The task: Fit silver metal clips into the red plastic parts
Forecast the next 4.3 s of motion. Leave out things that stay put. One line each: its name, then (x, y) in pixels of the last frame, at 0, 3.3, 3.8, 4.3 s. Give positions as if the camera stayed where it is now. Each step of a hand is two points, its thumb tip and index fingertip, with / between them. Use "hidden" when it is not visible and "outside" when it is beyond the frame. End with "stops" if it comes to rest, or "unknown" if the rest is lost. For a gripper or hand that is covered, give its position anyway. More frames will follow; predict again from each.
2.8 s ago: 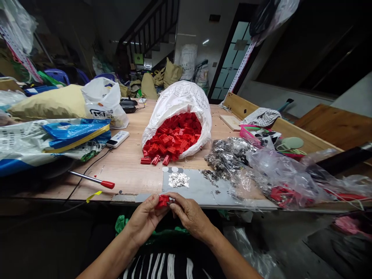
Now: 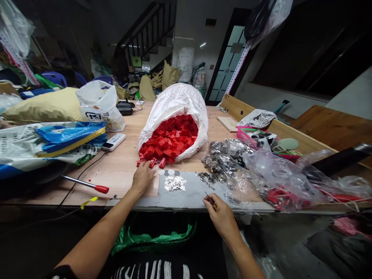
red plastic part: (152, 163) (151, 201) (150, 196) (149, 197)
small thin screwdriver: (209, 199) hidden (194, 192) (188, 193)
left hand: (154, 170)/(153, 162) (151, 193)/(154, 190) (150, 190)/(151, 184) (151, 192)/(152, 186)

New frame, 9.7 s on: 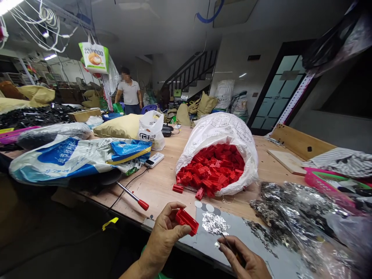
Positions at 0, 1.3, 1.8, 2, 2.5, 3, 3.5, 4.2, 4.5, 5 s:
red plastic part: (187, 222) (188, 235) (190, 248) (192, 252) (193, 258) (195, 261) (199, 251) (198, 240) (197, 243) (196, 245)
small thin screwdriver: (228, 245) (206, 230) (207, 241) (208, 242) (208, 249) (209, 242) (215, 244) (214, 241) stops
silver metal clip: (217, 245) (197, 226) (198, 239) (199, 241) hidden hidden hidden hidden hidden hidden
left hand: (191, 225)/(185, 207) (186, 227)/(193, 219) (189, 238)/(197, 241) (190, 240)/(197, 242) (192, 244)/(196, 247) (194, 246)/(197, 252) (196, 232)/(200, 239) (204, 252)/(204, 232) (205, 255)/(205, 235) (206, 256)/(203, 236)
right hand: (218, 245)/(217, 243) (201, 230)/(199, 229) (202, 241)/(196, 239) (203, 242)/(197, 241) (203, 250)/(197, 253) (203, 251)/(205, 250) (205, 243)/(211, 247) (203, 239)/(208, 244) (202, 239)/(208, 243) unknown

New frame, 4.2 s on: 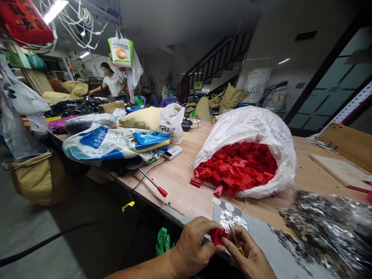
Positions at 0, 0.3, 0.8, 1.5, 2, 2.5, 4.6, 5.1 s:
red plastic part: (219, 236) (218, 238) (218, 240) (213, 234) (215, 240) (210, 255) (208, 227) (215, 230)
small thin screwdriver: (237, 241) (235, 240) (235, 239) (234, 238) (236, 244) (232, 261) hidden (241, 241)
left hand: (226, 249)/(226, 229) (227, 251)/(227, 232) (228, 253)/(226, 233) (217, 242)/(219, 227) (219, 248)/(218, 231) (211, 262)/(211, 247) (210, 227)/(208, 211) (218, 234)/(216, 213)

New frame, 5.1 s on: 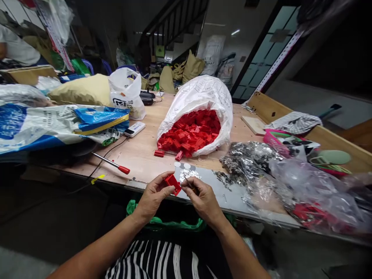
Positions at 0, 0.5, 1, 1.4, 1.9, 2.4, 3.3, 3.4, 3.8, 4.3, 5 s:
red plastic part: (173, 184) (175, 187) (171, 184) (176, 187) (178, 187) (178, 186) (173, 193) (172, 194) (175, 201) hidden hidden
small thin screwdriver: (191, 186) (189, 195) (204, 189) (192, 194) (186, 193) (182, 194) (182, 198) (182, 197) hidden hidden hidden
left hand: (174, 187)/(174, 172) (176, 188)/(178, 174) (175, 187)/(170, 176) (179, 193)/(181, 182) (180, 193)/(184, 181) (179, 191)/(183, 182) (170, 188)/(171, 191) (169, 188)/(172, 189) (173, 194)/(172, 199) (166, 216)/(172, 218) (180, 181)/(182, 177)
right hand: (183, 186)/(182, 187) (182, 197)/(179, 195) (201, 189)/(195, 181) (191, 196)/(187, 193) (188, 196)/(184, 193) (186, 196)/(181, 196) (181, 201)/(176, 186) (181, 200)/(175, 187) (184, 196)/(178, 197) (207, 188)/(205, 183) (223, 182)/(222, 182)

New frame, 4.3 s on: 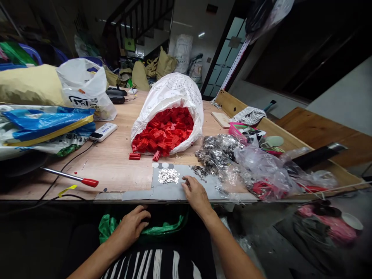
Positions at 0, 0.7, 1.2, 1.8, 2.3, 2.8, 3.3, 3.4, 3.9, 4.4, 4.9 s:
red plastic part: (156, 156) (156, 156) (159, 155) (153, 177) (147, 195) (147, 197) (150, 196) (149, 196) (153, 196) (155, 203) (156, 207)
small thin screwdriver: hidden hidden hidden hidden (202, 177) (202, 178) (201, 184) (200, 184) (198, 183) (168, 194) (167, 198)
silver metal clip: hidden hidden hidden hidden hidden hidden hidden hidden (192, 182) (163, 197) (161, 199)
left hand: (146, 221)/(152, 221) (157, 182)/(159, 178) (161, 158)/(160, 150) (155, 176)/(151, 165) (150, 194)/(148, 182) (151, 197)/(147, 185) (155, 201)/(147, 188) (155, 202)/(148, 189) (156, 199)/(151, 186) (153, 196)/(159, 195) (155, 198)/(162, 200)
right hand: (184, 183)/(183, 179) (198, 174)/(198, 174) (201, 176)/(199, 173) (199, 175)/(196, 174) (205, 178)/(201, 176) (201, 179)/(200, 179) (199, 186)/(199, 185) (199, 186)/(199, 186) (192, 184)/(191, 184) (164, 196)/(161, 197) (165, 200)/(159, 201)

